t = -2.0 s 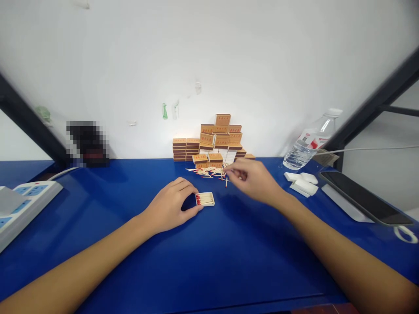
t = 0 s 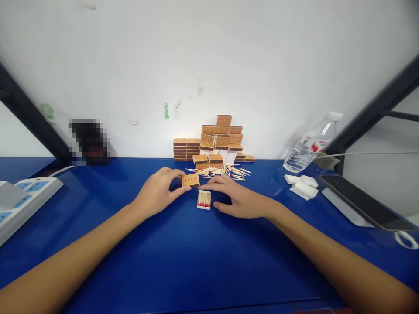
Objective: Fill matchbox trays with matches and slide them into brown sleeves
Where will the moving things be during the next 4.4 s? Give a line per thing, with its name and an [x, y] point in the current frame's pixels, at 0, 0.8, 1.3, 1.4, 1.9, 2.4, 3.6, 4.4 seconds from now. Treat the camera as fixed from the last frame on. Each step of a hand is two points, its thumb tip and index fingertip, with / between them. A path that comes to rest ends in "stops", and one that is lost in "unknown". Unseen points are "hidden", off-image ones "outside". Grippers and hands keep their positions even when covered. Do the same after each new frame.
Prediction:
white matchbox tray filled with matches: [204, 200] [202, 205] [202, 199] [207, 194] [208, 189] [209, 185] [210, 181] [209, 178]
right hand: [216, 205]/[199, 192] [206, 219]/[209, 202] [206, 207]/[210, 199] [212, 200]/[214, 193] [214, 195]/[210, 184] [213, 189]/[212, 183] [214, 184]/[214, 179] [213, 183]/[213, 174]

